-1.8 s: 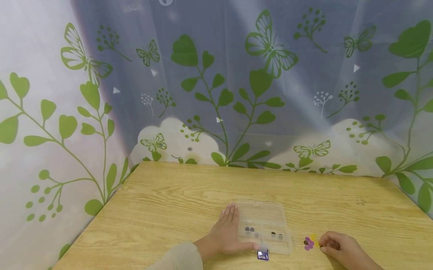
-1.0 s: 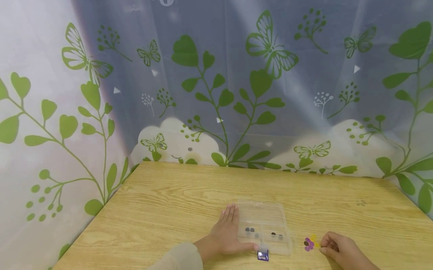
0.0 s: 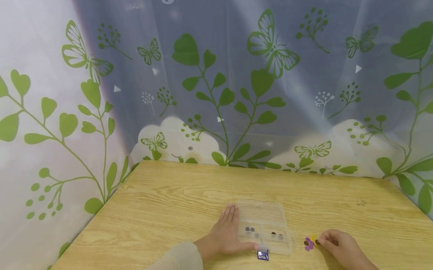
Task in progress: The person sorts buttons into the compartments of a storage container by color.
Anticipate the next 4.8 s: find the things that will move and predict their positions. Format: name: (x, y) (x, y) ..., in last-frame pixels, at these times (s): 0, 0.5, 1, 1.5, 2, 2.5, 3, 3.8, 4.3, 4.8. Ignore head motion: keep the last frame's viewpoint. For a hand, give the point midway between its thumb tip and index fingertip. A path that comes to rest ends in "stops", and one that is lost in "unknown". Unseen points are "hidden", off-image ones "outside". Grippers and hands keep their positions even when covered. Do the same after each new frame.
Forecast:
dark brown button: (317, 242) (311, 237) (299, 232) (292, 231) (283, 229) stops
right hand: (314, 235) (308, 232) (297, 228) (290, 226) (281, 224) (279, 226) (279, 224) (290, 224) (299, 230) (302, 236)

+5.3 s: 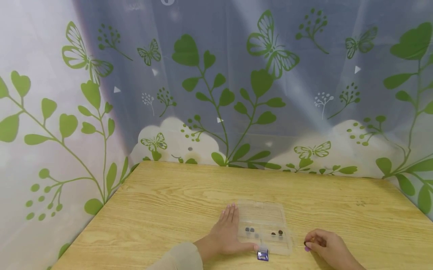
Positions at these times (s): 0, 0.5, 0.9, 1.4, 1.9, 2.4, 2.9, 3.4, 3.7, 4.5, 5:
dark brown button: (306, 243) (306, 243) (305, 243) (307, 242) (306, 239) (304, 236) (299, 230) (292, 228) (287, 228) (276, 228) (273, 231)
right hand: (300, 238) (300, 239) (300, 239) (302, 240) (302, 235) (302, 232) (297, 227) (291, 224) (286, 223) (276, 224) (273, 227)

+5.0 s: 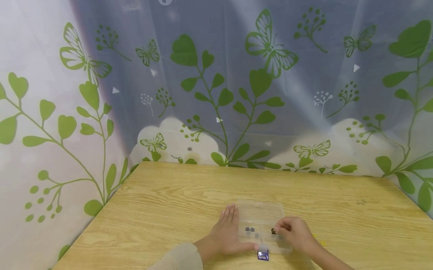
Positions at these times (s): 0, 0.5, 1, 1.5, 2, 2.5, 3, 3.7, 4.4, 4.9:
right hand: (273, 226) (271, 227) (275, 224) (285, 224) (297, 231) (299, 240) (301, 243) (302, 243) (303, 240) (302, 237)

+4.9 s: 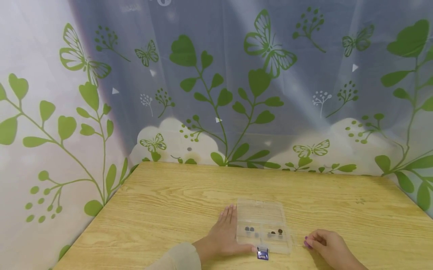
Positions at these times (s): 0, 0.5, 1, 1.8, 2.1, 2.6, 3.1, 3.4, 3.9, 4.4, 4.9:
purple button: (306, 243) (303, 237) (297, 233) (278, 228) (271, 228) (259, 229) (254, 232) (252, 235) (249, 238) stops
right hand: (301, 236) (299, 233) (294, 229) (275, 224) (269, 224) (257, 224) (253, 227) (250, 229) (247, 232) (251, 227) (262, 224)

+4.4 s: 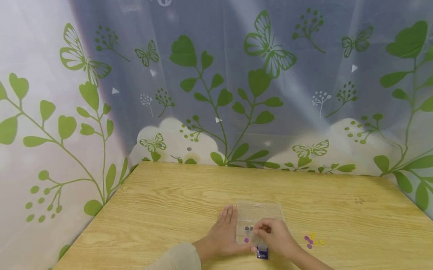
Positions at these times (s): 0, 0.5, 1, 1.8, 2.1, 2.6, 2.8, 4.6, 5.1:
right hand: (251, 227) (262, 223) (269, 222) (286, 222) (294, 225) (301, 233) (301, 236) (305, 238) (305, 235)

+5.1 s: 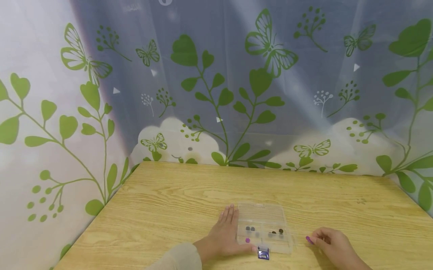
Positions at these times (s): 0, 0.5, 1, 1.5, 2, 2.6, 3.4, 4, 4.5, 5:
purple button: (310, 241) (305, 235) (298, 232) (289, 230) (281, 229) (272, 228) (258, 232) (255, 235) (254, 238) (254, 239)
right hand: (306, 235) (302, 231) (295, 228) (287, 227) (279, 224) (270, 224) (257, 227) (252, 229) (253, 231) (256, 225)

